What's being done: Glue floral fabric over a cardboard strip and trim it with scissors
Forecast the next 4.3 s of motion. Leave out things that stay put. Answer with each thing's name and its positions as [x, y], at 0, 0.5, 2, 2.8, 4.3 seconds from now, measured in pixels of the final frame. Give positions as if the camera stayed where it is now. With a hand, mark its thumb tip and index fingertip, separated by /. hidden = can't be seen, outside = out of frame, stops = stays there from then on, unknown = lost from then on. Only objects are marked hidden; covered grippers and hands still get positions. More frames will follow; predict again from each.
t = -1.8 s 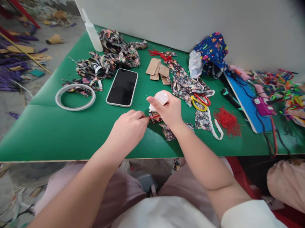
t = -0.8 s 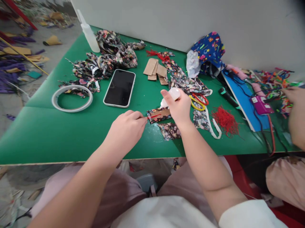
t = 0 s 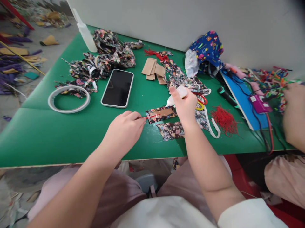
small white glue bottle: [178, 95] [180, 94] [184, 95] [164, 112] [179, 109]
fabric-backed cardboard strip with red tassel: [161, 114] [161, 114] [161, 114] [151, 115] [159, 115]
right hand: [170, 88]/[175, 97] [171, 87]/[177, 97] [176, 88]/[181, 98] [152, 110]/[160, 116] [171, 105]/[177, 113]

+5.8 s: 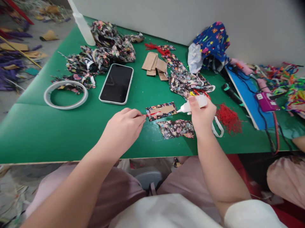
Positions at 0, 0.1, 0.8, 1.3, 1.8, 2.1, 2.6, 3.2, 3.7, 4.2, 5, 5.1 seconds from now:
small white glue bottle: [195, 103] [197, 103] [188, 105] [179, 106] [162, 112] [185, 97] [197, 94] [189, 97] stops
fabric-backed cardboard strip with red tassel: [161, 111] [162, 111] [161, 111] [158, 111] [149, 112] [162, 113] [162, 113] [153, 118] [153, 118] [161, 115] stops
rectangular floral fabric piece: [176, 129] [176, 129] [176, 129] [176, 129] [176, 129] [176, 129] [176, 129] [176, 129] [176, 129] [170, 138] [187, 137] [186, 137]
left hand: [145, 120]/[145, 119] [145, 120]/[145, 119] [145, 120]/[145, 121] [144, 120]/[145, 120] [143, 121]/[144, 122] [143, 120]/[145, 120] [145, 115]/[145, 115] [134, 128]/[132, 126] [119, 133]/[117, 133] [143, 137]/[150, 128] [165, 123]/[168, 126] [164, 121]/[161, 130]
right hand: [189, 96]/[193, 105] [191, 95]/[194, 105] [181, 99]/[183, 106] [170, 103]/[175, 110] [149, 110]/[156, 112] [192, 88]/[185, 93] [192, 98]/[195, 91] [180, 103]/[188, 96] [187, 120]/[190, 115] [179, 135]/[181, 135] [195, 122]/[173, 118] [190, 136]/[172, 117]

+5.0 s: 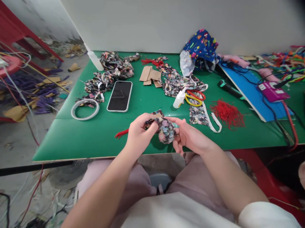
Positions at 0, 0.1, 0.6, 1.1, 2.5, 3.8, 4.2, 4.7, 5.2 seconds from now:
rectangular floral fabric piece: [164, 129] [162, 128] [162, 130] [175, 128] [148, 120] [152, 117] [154, 117] [147, 120] [147, 120]
left hand: [156, 122]/[158, 124] [155, 120]/[153, 127] [170, 134]/[157, 144] [173, 125]/[170, 113] [137, 124]/[138, 110] [161, 131]/[148, 114] [164, 131]/[148, 114] [168, 130]/[153, 113] [162, 130]/[148, 111]
right hand: [179, 118]/[164, 118] [174, 130]/[164, 117] [161, 150]/[158, 125] [183, 119]/[182, 119] [157, 113]/[153, 106] [157, 113]/[153, 106] [160, 110]/[158, 104] [172, 109]/[168, 106] [158, 120]/[156, 109]

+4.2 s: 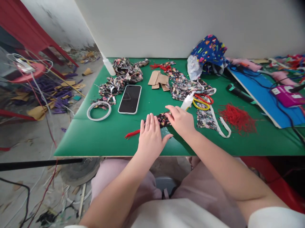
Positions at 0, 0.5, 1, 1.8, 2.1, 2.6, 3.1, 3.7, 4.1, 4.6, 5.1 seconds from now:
fabric-backed cardboard strip with red tassel: [161, 120] [161, 120] [161, 120] [161, 120] [161, 120] [161, 120] [161, 120] [161, 120] [159, 133] [183, 143] [202, 156]
rectangular floral fabric piece: [162, 120] [155, 122] [155, 122] [155, 122] [155, 122] [155, 122] [155, 122] [155, 122] [157, 128] [176, 136] [190, 145]
left hand: [171, 134]/[156, 116] [175, 133]/[161, 116] [170, 133]/[157, 114] [163, 136]/[153, 119] [164, 136]/[149, 120] [156, 132]/[141, 113] [163, 142]/[155, 123] [151, 135]/[147, 121] [147, 131]/[147, 132] [167, 135]/[160, 119] [172, 134]/[164, 130]
right hand: [168, 113]/[166, 108] [180, 113]/[176, 110] [166, 123]/[164, 112] [155, 140]/[156, 118] [161, 135]/[162, 115] [159, 135]/[159, 114] [162, 133]/[155, 121] [171, 128]/[166, 115] [167, 133]/[159, 121] [173, 131]/[169, 129] [183, 131]/[181, 127]

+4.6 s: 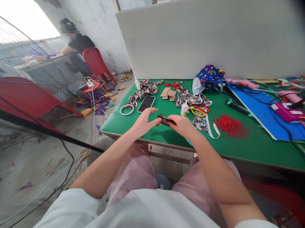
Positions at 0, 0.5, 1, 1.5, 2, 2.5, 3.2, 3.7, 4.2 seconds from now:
fabric-backed cardboard strip with red tassel: [165, 120] [171, 124] [169, 125] [164, 123] stops
rectangular floral fabric piece: [165, 120] [171, 124] [169, 125] [164, 123] stops
left hand: [161, 120]/[159, 112] [166, 122]/[163, 121] [158, 125]/[157, 120] [169, 135]/[170, 123] [172, 139]/[169, 124] [182, 140]/[180, 122] [163, 109]/[169, 99] [167, 111]/[167, 103] [174, 112]/[175, 104]
right hand: [168, 122]/[166, 122] [174, 122]/[174, 121] [174, 120]/[176, 119] [169, 131]/[169, 122] [175, 133]/[176, 123] [197, 123]/[194, 119] [199, 121]/[191, 115] [177, 109]/[173, 105] [178, 109]/[173, 105]

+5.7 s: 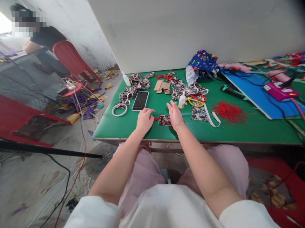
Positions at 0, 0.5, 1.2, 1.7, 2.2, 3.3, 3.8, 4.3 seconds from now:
fabric-backed cardboard strip with red tassel: [165, 120] [165, 120] [165, 120] [165, 120] [165, 120] [165, 120] [173, 119] [170, 119]
rectangular floral fabric piece: [165, 120] [165, 120] [165, 120] [165, 120] [165, 120] [165, 120] [174, 119] [170, 119]
left hand: [152, 116]/[155, 112] [153, 118]/[154, 119] [145, 117]/[146, 114] [144, 116]/[146, 116] [160, 126]/[157, 117] [172, 129]/[169, 118] [169, 124]/[169, 115] [169, 123]/[169, 116]
right hand: [176, 101]/[170, 99] [175, 102]/[170, 99] [175, 102]/[170, 99] [175, 102]/[169, 98] [175, 102]/[169, 98] [180, 102]/[172, 98] [174, 112]/[171, 111] [171, 123]/[169, 117]

